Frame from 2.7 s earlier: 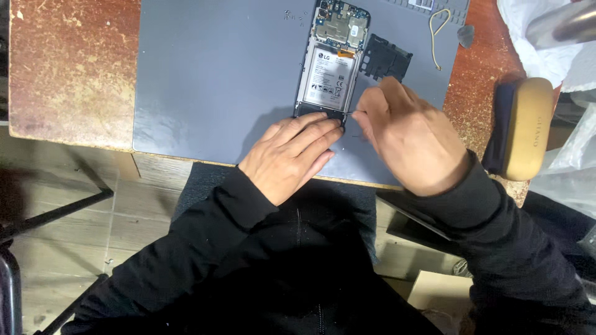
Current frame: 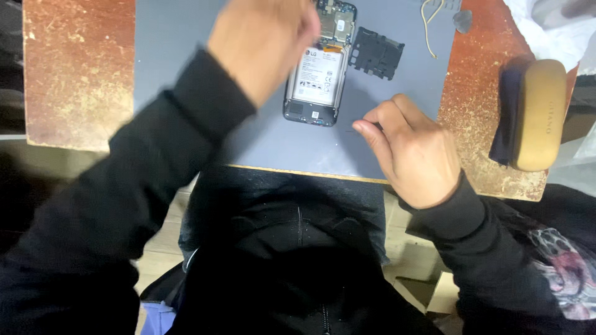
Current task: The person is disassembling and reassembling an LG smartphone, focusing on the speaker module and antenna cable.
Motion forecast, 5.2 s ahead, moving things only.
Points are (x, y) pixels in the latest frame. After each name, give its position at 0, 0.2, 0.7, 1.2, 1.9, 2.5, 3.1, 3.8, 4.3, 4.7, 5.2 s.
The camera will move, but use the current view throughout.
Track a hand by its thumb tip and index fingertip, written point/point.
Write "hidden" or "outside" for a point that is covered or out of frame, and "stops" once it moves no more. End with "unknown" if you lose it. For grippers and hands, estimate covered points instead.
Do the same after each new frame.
small black precision screwdriver: (371, 125) (366, 130) (362, 134) (365, 130) (352, 124) (350, 123) (353, 123) (353, 123) (353, 123) (355, 122) (369, 126)
right hand: (360, 125)/(373, 127) (358, 129)/(364, 131) (356, 130)/(358, 135) (358, 127)/(360, 130) stops

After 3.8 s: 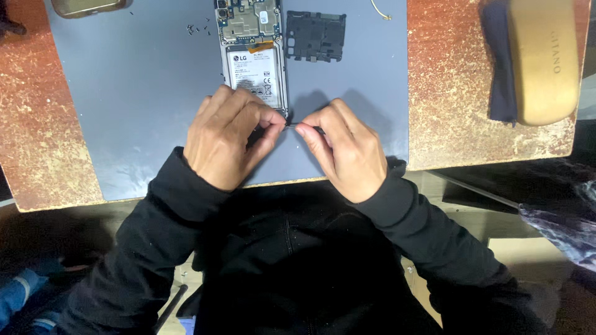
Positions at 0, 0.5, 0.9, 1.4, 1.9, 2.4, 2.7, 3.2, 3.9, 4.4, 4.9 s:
small black precision screwdriver: (298, 125) (299, 125) (300, 124) (316, 124) (312, 125) (311, 126) (309, 126) (309, 127) (287, 126) (282, 127) (287, 124)
left hand: (277, 119)/(274, 124) (278, 122)/(274, 127) (282, 125)/(275, 129) (282, 125)/(274, 129) (281, 129)/(274, 130) (280, 126)/(272, 132) (278, 126)/(270, 133) (262, 131)/(256, 140) (231, 140)/(228, 151) (222, 142)/(220, 150) (223, 144)/(217, 153)

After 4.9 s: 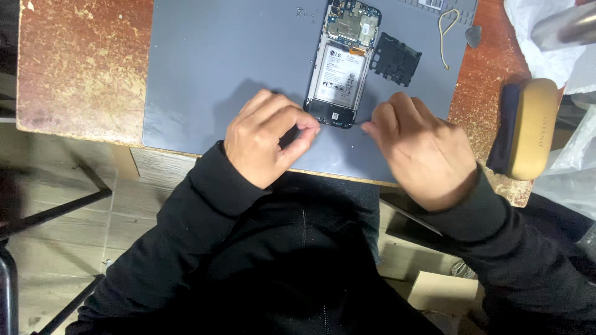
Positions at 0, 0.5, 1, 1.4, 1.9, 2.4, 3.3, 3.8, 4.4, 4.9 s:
small black precision screwdriver: (361, 124) (355, 123) (367, 123) (366, 124) (360, 126) (352, 125) (374, 111) (376, 133) (387, 147) (391, 152)
left hand: (314, 122)/(306, 129) (314, 122)/(306, 132) (313, 122)/(306, 132) (313, 123)/(305, 133) (313, 123)/(305, 133) (314, 124)/(306, 133) (307, 117)/(300, 84) (314, 128)/(313, 100) (299, 103)/(300, 88) (306, 66)/(305, 63)
right hand: (366, 123)/(393, 132) (359, 121)/(386, 126) (366, 116)/(379, 123) (359, 124)/(377, 121) (361, 124)/(381, 126) (352, 123)/(386, 126) (387, 107)/(384, 108) (379, 129)/(369, 135) (389, 142)/(377, 146) (390, 146)/(381, 147)

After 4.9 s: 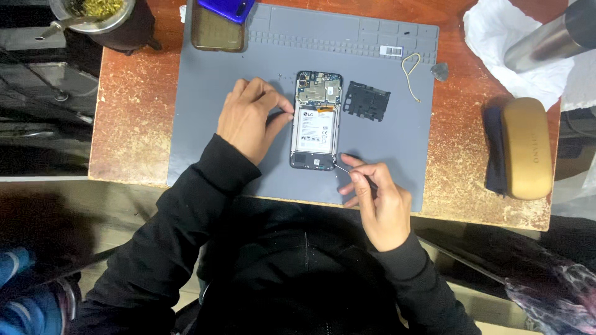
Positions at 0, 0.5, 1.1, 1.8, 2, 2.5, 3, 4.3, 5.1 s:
small black precision screwdriver: (358, 178) (361, 174) (399, 95) (407, 108) (408, 111) (389, 131) (361, 66) (354, 80) (355, 81)
black plastic motherboard cover: (367, 101) (367, 101) (365, 101) (370, 107) (370, 105) (332, 118) (323, 75) (320, 91) (320, 90)
left hand: (287, 116)/(284, 114) (286, 114)/(281, 113) (289, 109)/(284, 109) (271, 82)/(273, 85) (265, 78)/(273, 74) (302, 110)/(310, 115) (299, 66)/(300, 53) (301, 74)/(299, 70) (307, 81)/(303, 73)
right hand: (354, 172)/(350, 175) (361, 168)/(358, 170) (379, 114)/(385, 96) (382, 108)/(392, 104) (382, 108)/(393, 108) (340, 146)/(346, 125) (345, 71)/(345, 59) (338, 82)/(340, 69) (335, 91)/(339, 68)

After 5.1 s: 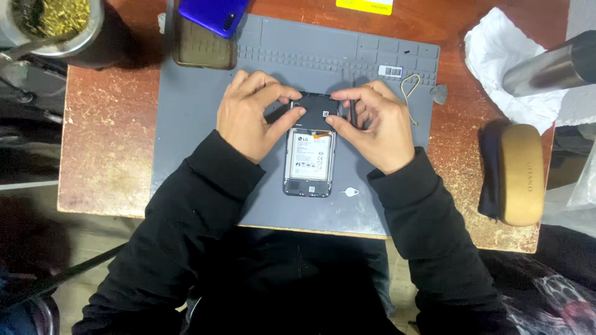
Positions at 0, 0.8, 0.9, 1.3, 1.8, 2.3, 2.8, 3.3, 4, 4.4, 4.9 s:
small black precision screwdriver: (353, 108) (358, 103) (358, 102) (358, 102) (358, 103) (358, 103) (358, 105) (359, 105) (347, 117) (324, 127) (319, 127)
left hand: (302, 107)/(297, 98) (270, 82)/(271, 82) (267, 83)/(268, 81) (268, 103)/(265, 101) (273, 109)/(267, 110) (292, 123)/(289, 125) stops
right hand: (331, 117)/(336, 93) (342, 104)/(345, 91) (342, 104)/(345, 91) (342, 104)/(345, 92) (342, 105)/(345, 93) (344, 104)/(345, 93) (341, 106)/(342, 96) (343, 107)/(343, 95) (339, 118)/(343, 104) (326, 124)/(323, 125) (322, 124)/(318, 126)

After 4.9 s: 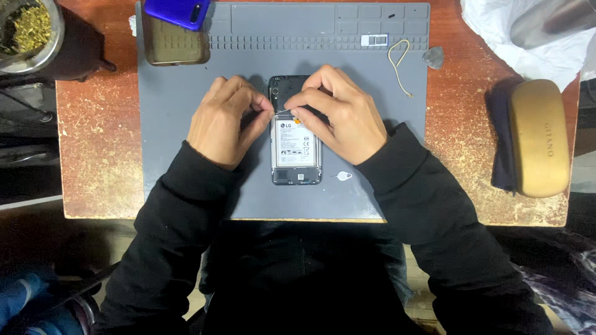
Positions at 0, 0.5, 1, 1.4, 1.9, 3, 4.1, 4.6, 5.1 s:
small black precision screwdriver: (292, 109) (293, 109) (293, 108) (293, 108) (290, 110) (282, 113) (269, 115) stops
left hand: (270, 111)/(264, 112) (272, 110)/(264, 112) (272, 110)/(265, 113) (272, 110)/(265, 113) (272, 111)/(265, 113) (270, 114)/(262, 114) (261, 115)/(257, 119) stops
right hand: (294, 106)/(292, 108) (296, 104)/(292, 107) (296, 106)/(292, 108) (296, 107)/(294, 109) (294, 108)/(290, 110) (294, 107)/(287, 112) (279, 103)/(289, 110) (277, 105)/(294, 105) (273, 107)/(291, 103)

